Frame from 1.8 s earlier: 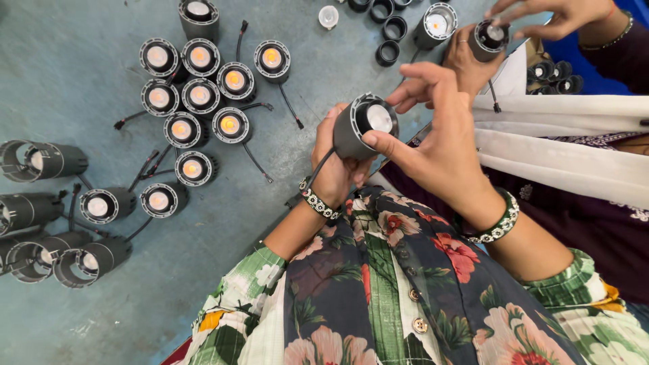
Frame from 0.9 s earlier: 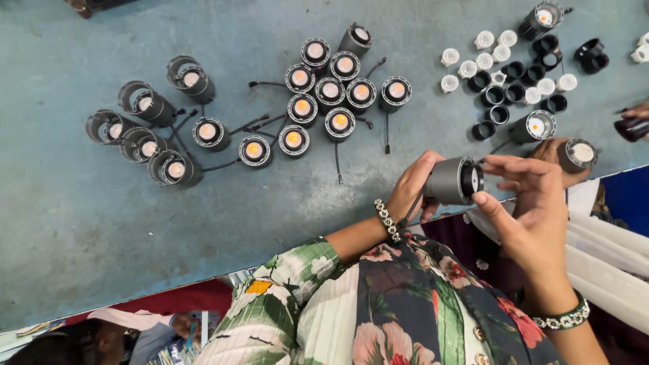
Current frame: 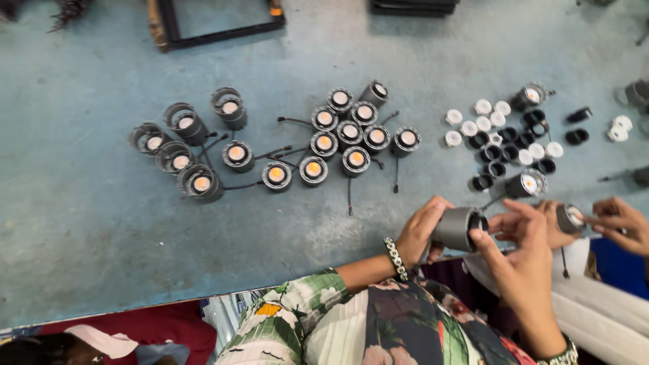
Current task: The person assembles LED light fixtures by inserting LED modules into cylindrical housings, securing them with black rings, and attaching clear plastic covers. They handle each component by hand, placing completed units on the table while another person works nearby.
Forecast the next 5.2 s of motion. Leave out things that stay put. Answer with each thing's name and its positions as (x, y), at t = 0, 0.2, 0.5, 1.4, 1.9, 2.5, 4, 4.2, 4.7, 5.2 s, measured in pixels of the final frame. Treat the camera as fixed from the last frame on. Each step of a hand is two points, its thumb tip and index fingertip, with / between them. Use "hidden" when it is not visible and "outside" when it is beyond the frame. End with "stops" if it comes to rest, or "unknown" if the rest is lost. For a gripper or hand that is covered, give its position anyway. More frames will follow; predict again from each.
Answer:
gray cylindrical LED fixture with black ring and wire: (460, 229) (459, 228) (454, 226) (456, 229) (453, 223) (447, 216) (438, 215) (436, 213) (433, 225) (438, 235)
left hand: (438, 205)/(454, 218) (435, 203)/(452, 218) (431, 202)/(447, 215) (431, 204)/(450, 221) (429, 201)/(447, 215) (420, 192)/(441, 210) (424, 199)/(444, 227) (421, 197)/(445, 231) (405, 199)/(426, 213) (409, 207)/(428, 223)
right hand: (475, 236)/(508, 208) (477, 241)/(506, 213) (471, 235)/(500, 208) (469, 238)/(494, 211) (463, 232)/(502, 202) (454, 237)/(503, 197) (438, 229)/(460, 192) (444, 232)/(461, 196) (451, 246)/(465, 206) (450, 248)/(471, 213)

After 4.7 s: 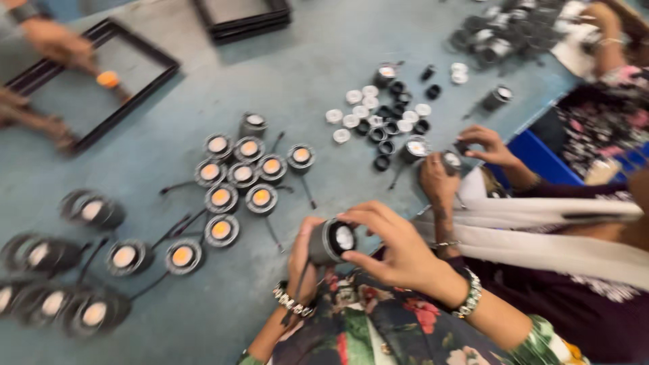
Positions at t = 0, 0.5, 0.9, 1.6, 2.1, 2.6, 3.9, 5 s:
gray cylindrical LED fixture with black ring and wire: (333, 241) (341, 249) (337, 248) (342, 247) (332, 245) (310, 243) (354, 249) (328, 247)
left hand: (303, 225)/(329, 228) (309, 231)/(334, 238) (307, 231)/(332, 236) (314, 227)/(338, 236) (304, 232)/(329, 232) (286, 233)/(308, 228) (323, 235)/(345, 238) (302, 235)/(325, 235)
right hand: (349, 259)/(344, 217) (350, 259)/(355, 218) (359, 266)/(353, 217) (361, 266)/(360, 222) (362, 212)/(366, 156) (286, 127)/(285, 79) (376, 257)/(374, 212) (347, 256)/(341, 207)

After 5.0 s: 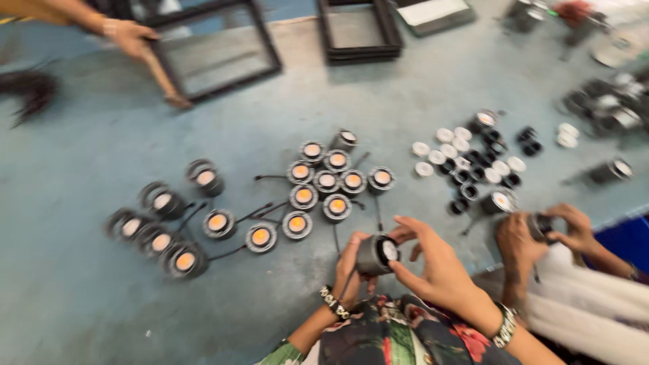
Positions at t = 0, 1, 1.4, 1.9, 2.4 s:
gray cylindrical LED fixture with black ring and wire: (377, 254) (380, 251) (379, 252) (368, 257) (353, 268)
left hand: (354, 237)/(376, 244) (354, 235)/(376, 244) (353, 236)/(375, 243) (346, 240)/(369, 247) (328, 255)/(351, 256)
right hand: (394, 266)/(400, 218) (394, 268)/(404, 214) (392, 264)/(395, 220) (399, 247)/(401, 204) outside/(304, 2)

